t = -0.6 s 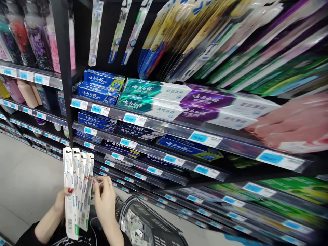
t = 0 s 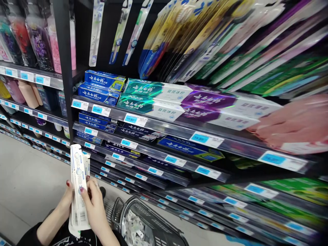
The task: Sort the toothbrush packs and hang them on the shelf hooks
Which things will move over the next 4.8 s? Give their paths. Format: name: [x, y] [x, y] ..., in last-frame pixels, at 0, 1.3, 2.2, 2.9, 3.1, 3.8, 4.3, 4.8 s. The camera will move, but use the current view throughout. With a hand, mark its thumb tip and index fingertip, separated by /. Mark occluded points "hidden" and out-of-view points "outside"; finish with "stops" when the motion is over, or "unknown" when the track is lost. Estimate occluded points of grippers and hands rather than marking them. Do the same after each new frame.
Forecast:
bunch of white toothbrush packs: [79, 190] [75, 193] [75, 191] [80, 194] [77, 197] [76, 193] [78, 191] [79, 193]
left hand: [74, 180]/[85, 178] [69, 180]/[77, 175] [68, 179]/[77, 175] [75, 176]/[88, 179] [82, 179]/[86, 178] [71, 175]/[75, 179] [66, 176]/[71, 178] [74, 177]/[78, 175]
right hand: [84, 186]/[84, 193] [99, 190]/[98, 195] [89, 190]/[88, 194] [83, 187]/[85, 192] [93, 185]/[93, 188] [110, 180]/[110, 175] [94, 191]/[91, 182] [97, 191]/[94, 186]

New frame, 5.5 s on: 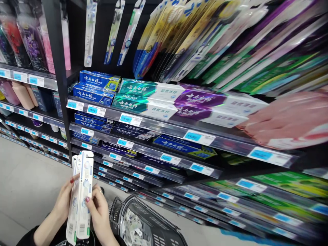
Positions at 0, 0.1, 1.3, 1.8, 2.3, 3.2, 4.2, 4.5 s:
bunch of white toothbrush packs: [79, 197] [77, 196] [81, 198] [83, 199] [83, 202] [81, 204] stops
left hand: [75, 179]/[80, 175] [78, 184]/[78, 174] [74, 188]/[66, 169] [81, 189]/[81, 177] [81, 200]/[85, 184] [78, 197]/[80, 188] [82, 190]/[84, 183] [82, 186]/[88, 182]
right hand: [88, 195]/[90, 201] [102, 191]/[98, 193] [88, 200]/[94, 183] [87, 197]/[92, 181] [87, 201]/[92, 184] [89, 201]/[88, 192] [93, 200]/[93, 184] [84, 203]/[92, 182]

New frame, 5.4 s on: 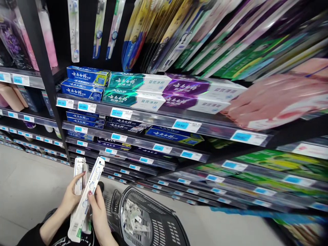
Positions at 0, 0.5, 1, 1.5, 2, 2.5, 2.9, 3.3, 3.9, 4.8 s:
bunch of white toothbrush packs: [79, 195] [78, 197] [79, 196] [79, 196] [79, 198] [80, 198] [80, 196] [76, 196] [74, 192] [146, 223]
pink and blue toothbrush pack: hidden hidden hidden hidden hidden hidden [89, 192] [86, 188] [114, 193] hidden
left hand: [87, 192]/[85, 174] [84, 191]/[81, 171] [83, 189]/[79, 170] [79, 185]/[67, 169] [83, 188]/[81, 180] [82, 189]/[84, 185] [78, 190]/[85, 185] [77, 188]/[83, 185] [74, 185]/[78, 179] [146, 215]/[149, 213]
right hand: [90, 191]/[90, 182] [113, 178]/[110, 180] [98, 187]/[96, 174] [85, 194]/[89, 178] [85, 196]/[87, 180] [90, 195]/[90, 184] [90, 194]/[94, 181] [91, 196]/[91, 178] [116, 197]/[119, 189] [164, 237]/[161, 235]

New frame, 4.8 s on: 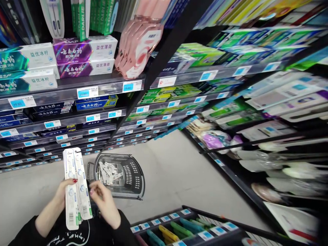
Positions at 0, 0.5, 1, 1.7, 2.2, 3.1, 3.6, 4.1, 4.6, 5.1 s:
bunch of white toothbrush packs: [76, 187] [86, 194] [76, 186] [78, 183] [73, 183] [76, 183] [78, 183] [78, 181] [79, 183] [79, 179]
pink and blue toothbrush pack: hidden [106, 185] [139, 183] [126, 166] [117, 179] hidden hidden hidden hidden hidden
pink and blue toothbrush pack: hidden hidden hidden hidden hidden [90, 182] [114, 161] [122, 171] hidden hidden
left hand: [76, 182]/[80, 178] [86, 182]/[91, 176] [74, 175]/[79, 166] [78, 172]/[82, 164] [74, 173]/[78, 165] unknown
right hand: [91, 189]/[92, 187] [109, 189]/[108, 190] [134, 180]/[128, 188] [128, 177]/[133, 174] [119, 177]/[121, 176] [89, 188]/[95, 188] [115, 175]/[112, 172] [123, 176]/[124, 177] [103, 170]/[103, 171] [93, 181]/[94, 181]

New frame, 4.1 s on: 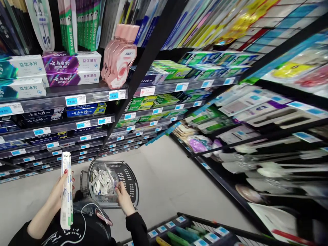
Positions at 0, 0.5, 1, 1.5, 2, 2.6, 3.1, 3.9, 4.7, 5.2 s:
bunch of white toothbrush packs: [67, 190] [67, 192] [67, 187] [66, 188] [66, 188] [68, 187] [70, 185] [68, 186] [100, 175] hidden
pink and blue toothbrush pack: hidden hidden [80, 186] [100, 170] [115, 180] [126, 182] hidden hidden hidden hidden
left hand: [69, 171]/[73, 173] [69, 178]/[69, 173] [64, 171]/[72, 171] [63, 173]/[69, 173] [65, 174]/[70, 174] [71, 178]/[71, 171] [74, 177]/[73, 168] [65, 175]/[75, 168] [70, 177]/[74, 172] [71, 175]/[75, 175]
right hand: [114, 184]/[114, 185] [94, 177]/[94, 179] [80, 188]/[82, 188] [107, 184]/[102, 182] [117, 179]/[113, 181] [124, 187]/[116, 186] unknown

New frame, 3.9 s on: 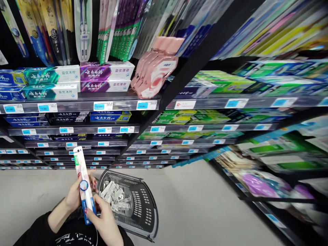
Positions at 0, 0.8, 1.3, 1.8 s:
bunch of white toothbrush packs: [85, 185] [116, 184] hidden hidden
left hand: [84, 174]/[94, 170] [87, 177]/[91, 173] [88, 176]/[91, 177] [48, 118]/[50, 110]
right hand: [85, 208]/[91, 210] [120, 200]/[119, 200] unknown

